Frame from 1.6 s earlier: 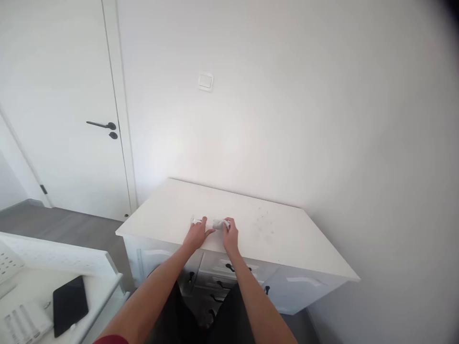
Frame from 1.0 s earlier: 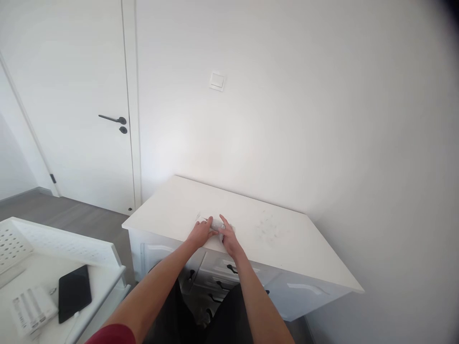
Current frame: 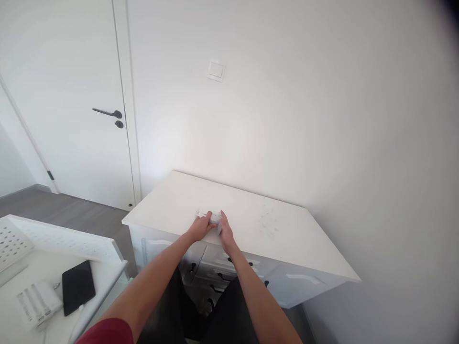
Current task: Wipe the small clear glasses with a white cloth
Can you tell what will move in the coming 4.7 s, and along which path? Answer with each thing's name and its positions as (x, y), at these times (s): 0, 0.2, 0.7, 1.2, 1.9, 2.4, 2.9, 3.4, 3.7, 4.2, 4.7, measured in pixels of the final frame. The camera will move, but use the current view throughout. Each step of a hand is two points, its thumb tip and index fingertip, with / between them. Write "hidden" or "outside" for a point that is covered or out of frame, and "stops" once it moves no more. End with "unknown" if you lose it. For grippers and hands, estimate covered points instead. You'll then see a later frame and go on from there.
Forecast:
white cloth: (217, 221) (226, 221) (224, 226) (222, 224) (219, 225) (220, 219) (218, 224) (231, 218) (215, 218) (213, 213) (209, 218)
left hand: (215, 225)/(214, 219) (216, 223)/(213, 219) (215, 224)/(214, 219) (216, 225)/(214, 221) (215, 226)/(216, 219) (213, 220)/(212, 217) (213, 224)/(215, 219) (212, 222)/(208, 206) (211, 222)/(214, 218) (210, 226)/(212, 212) (209, 230)/(213, 213)
right hand: (223, 219)/(222, 212) (220, 231)/(217, 215) (229, 224)/(228, 214) (225, 234)/(218, 219) (218, 215)/(216, 216) (216, 226)/(220, 214) (221, 215)/(218, 216) (229, 207)/(231, 210) (209, 215)/(209, 211) (208, 211)/(211, 204) (206, 212)/(205, 208)

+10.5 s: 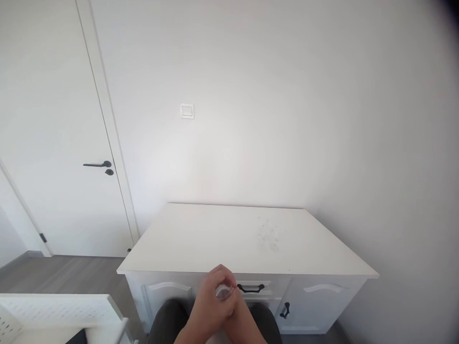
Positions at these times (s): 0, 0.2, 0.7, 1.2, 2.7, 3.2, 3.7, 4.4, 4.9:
white cloth: (224, 296) (219, 290) (213, 283) (227, 313) (256, 290) (300, 253) (298, 250) stops
small clear stemmed glass: (224, 293) (217, 283) (206, 280) (206, 302) (224, 267) (253, 252) (281, 251) (287, 245) (287, 244)
left hand: (237, 292)/(235, 292) (225, 274)/(226, 276) (213, 267)/(214, 266) (216, 286)/(216, 288) (234, 270)/(222, 250) (261, 257)/(254, 239) (289, 257)/(282, 239) (292, 252)/(283, 239) (271, 257)/(267, 251)
right hand: (215, 308)/(217, 313) (212, 291)/(212, 290) (215, 290)/(209, 286) (237, 277)/(226, 292) (255, 282)/(253, 282) (299, 252)/(302, 254) stops

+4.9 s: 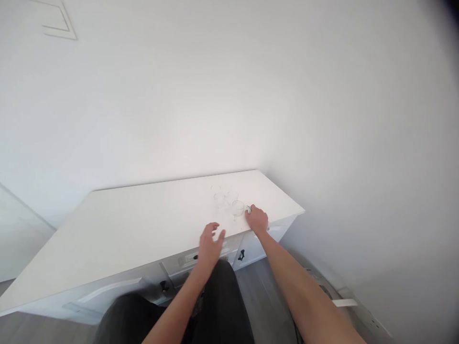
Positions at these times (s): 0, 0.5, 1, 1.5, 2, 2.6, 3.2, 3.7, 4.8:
left hand: (220, 228)/(217, 223) (149, 224)/(141, 217) (149, 224)/(141, 216) (150, 224)/(141, 216) (151, 223)/(142, 215) (150, 223)/(142, 215) (150, 222)/(142, 215) (150, 222)/(142, 215) (216, 213)/(216, 206)

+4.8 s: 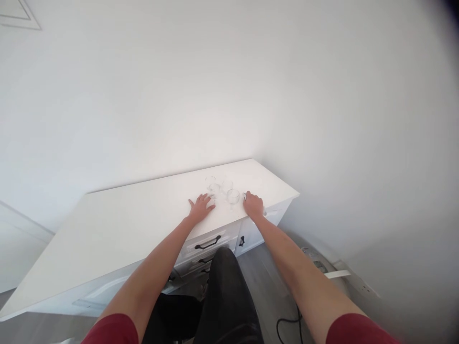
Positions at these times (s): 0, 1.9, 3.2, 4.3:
small clear stemmed glass: (233, 197) (233, 197) (234, 198) (163, 216)
small clear stemmed glass: (214, 190) (101, 232) stops
small clear stemmed glass: (212, 182) (104, 216) stops
small clear stemmed glass: (227, 186) (227, 186) (226, 188) (157, 207)
left hand: (213, 204)/(213, 198) (110, 261)/(116, 255) (231, 212)/(233, 202) (164, 229)/(169, 219)

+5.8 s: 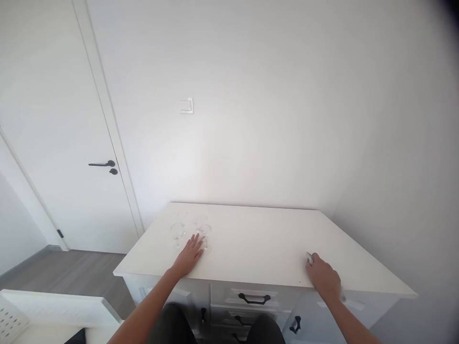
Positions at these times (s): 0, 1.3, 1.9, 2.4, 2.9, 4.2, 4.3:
white cloth: (309, 258) (310, 258) (308, 259) (279, 276) (234, 251) (234, 243) (232, 246)
small clear stemmed glass: (202, 237) (228, 243) (236, 243) (239, 242) (239, 250) (239, 243) (237, 244)
left hand: (202, 251)/(203, 241) (231, 254)/(231, 255) (237, 258)/(239, 249) (237, 258)/(237, 253) (236, 258)/(238, 253) stops
right hand: (310, 259)/(312, 263) (311, 260)/(311, 263) (311, 263)/(311, 259) (287, 262)/(282, 259) (238, 248)/(231, 234) (233, 247)/(224, 230) (230, 247)/(221, 229)

